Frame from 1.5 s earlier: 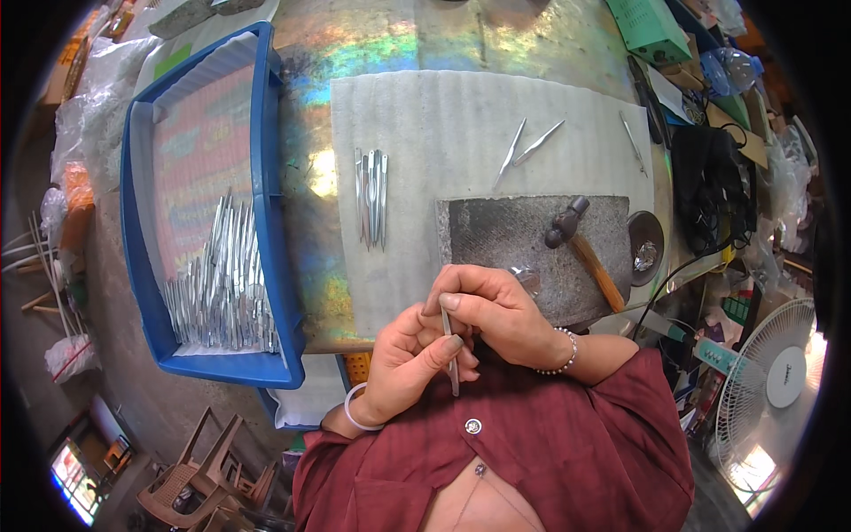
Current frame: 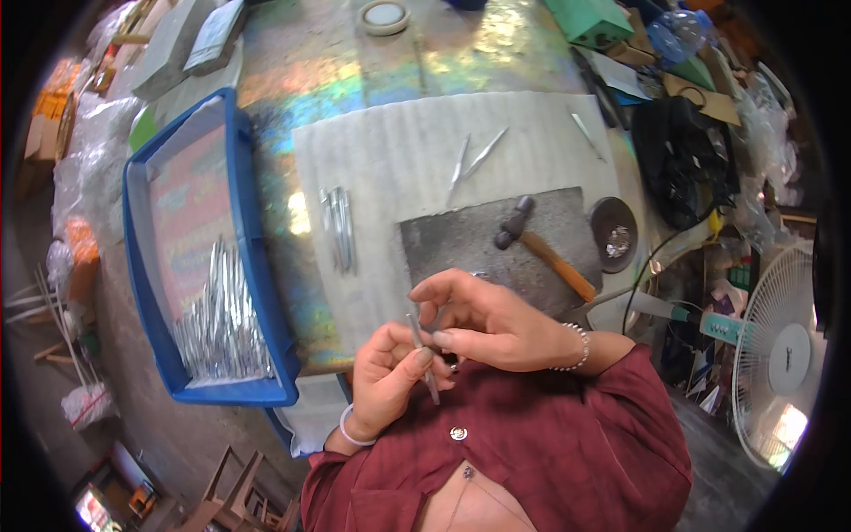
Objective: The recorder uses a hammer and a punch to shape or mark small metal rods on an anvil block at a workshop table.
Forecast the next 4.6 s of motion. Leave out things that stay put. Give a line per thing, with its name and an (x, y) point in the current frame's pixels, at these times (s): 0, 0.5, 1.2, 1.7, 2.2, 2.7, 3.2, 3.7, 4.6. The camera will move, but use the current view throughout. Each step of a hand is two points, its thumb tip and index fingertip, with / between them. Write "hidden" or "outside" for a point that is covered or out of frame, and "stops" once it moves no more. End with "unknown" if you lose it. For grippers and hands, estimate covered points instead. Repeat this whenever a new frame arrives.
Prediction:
slim silver metal rod: (423, 356) (452, 348) (474, 356) (467, 399) (465, 409) (459, 420) hidden hidden hidden
black pliers: (597, 93) (586, 84) (647, 244) (505, 341) (500, 364) (503, 364) (484, 355) (469, 380) (468, 387)
left hand: (421, 354)/(427, 342) (457, 336)/(459, 307) (482, 339)/(490, 326) (472, 388)/(482, 374) (467, 393)/(487, 383) (474, 387)/(491, 391) (468, 365)/(473, 360) (444, 387)/(450, 394) (435, 380)/(440, 387)
right hand: (449, 324)/(427, 295) (587, 106)/(608, 92) (649, 266)/(600, 248) (528, 382)/(520, 382) (508, 403)/(508, 394) (507, 384)/(518, 369) (494, 375)/(486, 350) (481, 397)/(472, 374) (481, 403)/(474, 381)

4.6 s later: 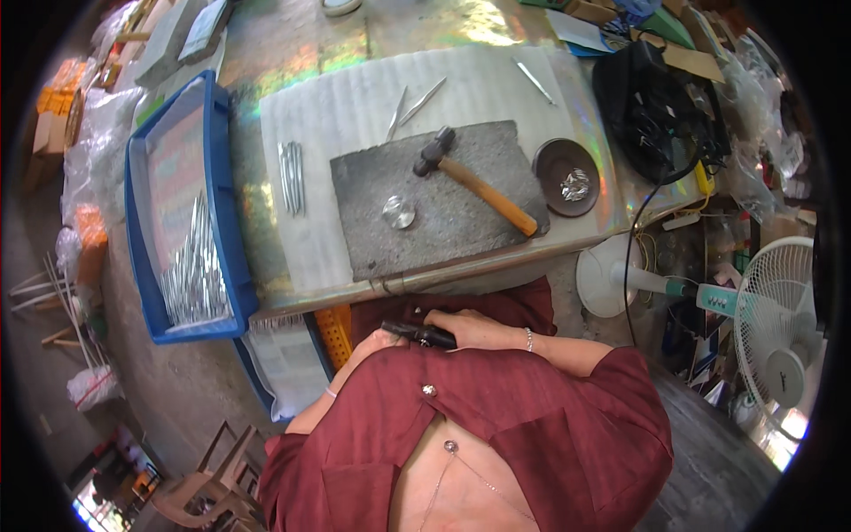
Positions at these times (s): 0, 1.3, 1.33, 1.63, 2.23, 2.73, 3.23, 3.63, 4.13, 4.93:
black pliers: (420, 335) (413, 302) (416, 300) (430, 294) (426, 313) (411, 335) (409, 333) (402, 325) (396, 315) (392, 336)
left hand: (395, 331)/(401, 339) (391, 308)/(393, 312) (392, 307)/(390, 311) (400, 318)/(399, 323) (398, 331)/(392, 342) (391, 345)/(400, 348) (388, 344)/(386, 339) (377, 333)/(389, 331) (370, 326)/(370, 325) (374, 347)/(377, 343)
right hand: (434, 354)/(430, 331) (421, 322)/(416, 295) (420, 318)/(415, 291) (431, 313)/(427, 299) (429, 330)/(426, 312) (419, 347)/(417, 330) (418, 348)/(417, 328) (411, 347)/(395, 326) (402, 333)/(402, 317) (402, 350)/(403, 333)

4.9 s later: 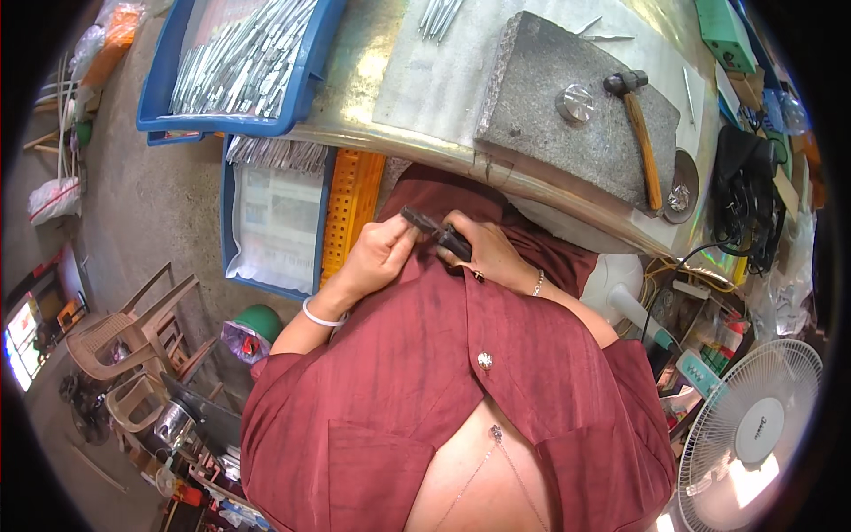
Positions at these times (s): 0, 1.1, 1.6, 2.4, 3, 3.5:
slim silver metal rod: hidden hidden hidden hidden (447, 200) (406, 200)
black pliers: (437, 233) (432, 236) (430, 246) (428, 249) (472, 223) (440, 213)
left hand: (420, 234)/(423, 231) (410, 234)/(410, 230) (412, 245)/(414, 245) (406, 250)/(407, 248) (347, 259)/(350, 270) (410, 204)/(417, 205)
right hand: (443, 254)/(450, 235) (440, 255)/(447, 238) (438, 260)/(447, 243) (438, 264)/(447, 246) (465, 232)/(474, 212) (438, 237)/(451, 208)

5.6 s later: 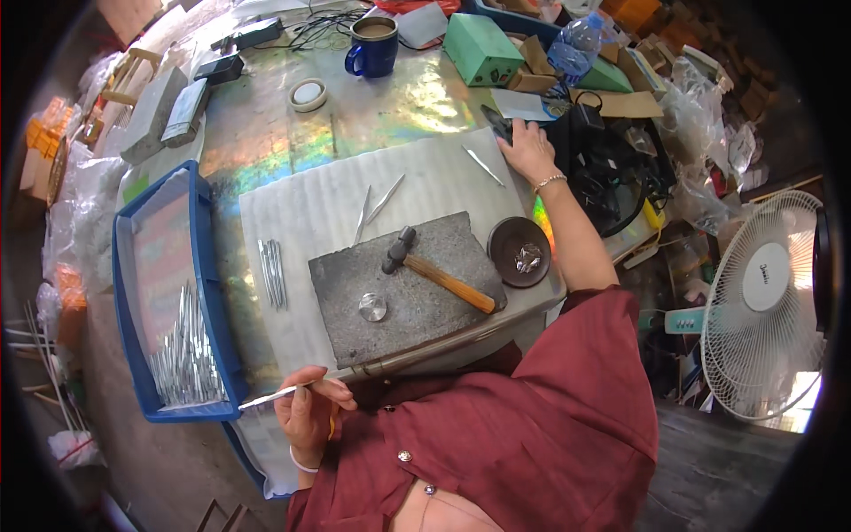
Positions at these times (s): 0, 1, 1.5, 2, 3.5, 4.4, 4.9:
slim silver metal rod: (279, 394) (304, 326) (283, 341) (291, 338) (344, 318) (316, 328) (313, 320)
wooden-handled ball-peen hammer: (429, 271) (496, 221) (562, 236) (525, 236) (406, 321) (401, 296) (386, 294)
left hand: (300, 393)/(316, 365) (330, 337)/(339, 323) (305, 340)/(306, 326) (313, 334)/(315, 322) (351, 327)/(370, 321) (325, 334)/(337, 331) (344, 320)/(348, 315)
right hand: (503, 145)/(520, 130) (480, 241)/(474, 223) (548, 244)/(550, 240) (524, 249)/(533, 246) (398, 345)/(387, 333) (388, 330)/(382, 298) (384, 312)/(383, 278)

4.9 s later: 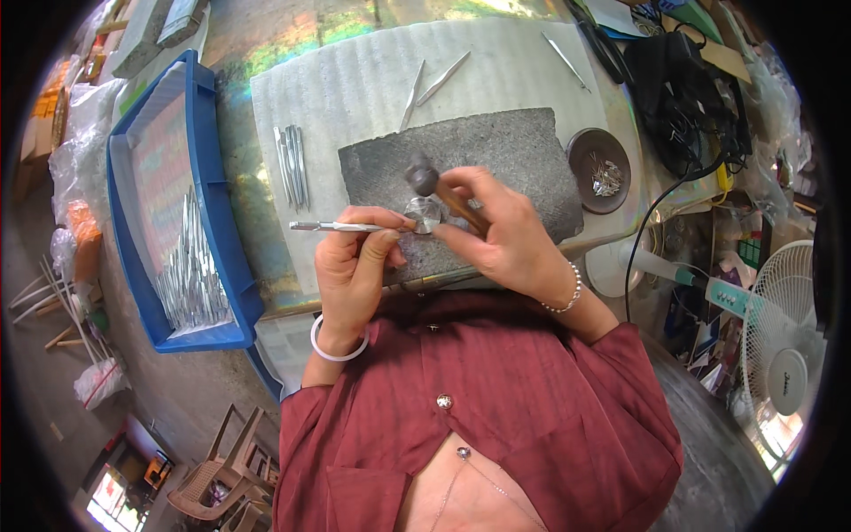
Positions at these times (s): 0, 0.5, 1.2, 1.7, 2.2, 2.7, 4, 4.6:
slim silver metal rod: (348, 227) (363, 232) (405, 236) (435, 240) (434, 239) (433, 239) (331, 222) (449, 220)
wooden-handled ball-peen hammer: (452, 201) (484, 201) (438, 285) (504, 280) (436, 274) (644, 424) (516, 169) (516, 169)
slim silver metal rod: (565, 61) (565, 61) (565, 61) (565, 61) (565, 61) (565, 61) (563, 54) (509, 236)
left hand: (390, 229)/(396, 224) (403, 227)/(411, 220) (441, 255)/(435, 221) (416, 235)/(433, 225) (431, 241)/(436, 227) (420, 230)/(432, 225) (354, 228)/(357, 199) (449, 242)/(460, 218)
right hand: (445, 224)/(448, 179) (485, 226)/(475, 184) (443, 297)/(430, 266) (528, 302)/(505, 254) (461, 292)/(439, 262) (570, 345)/(560, 308) (578, 69)/(580, 55) (513, 224)/(507, 212)

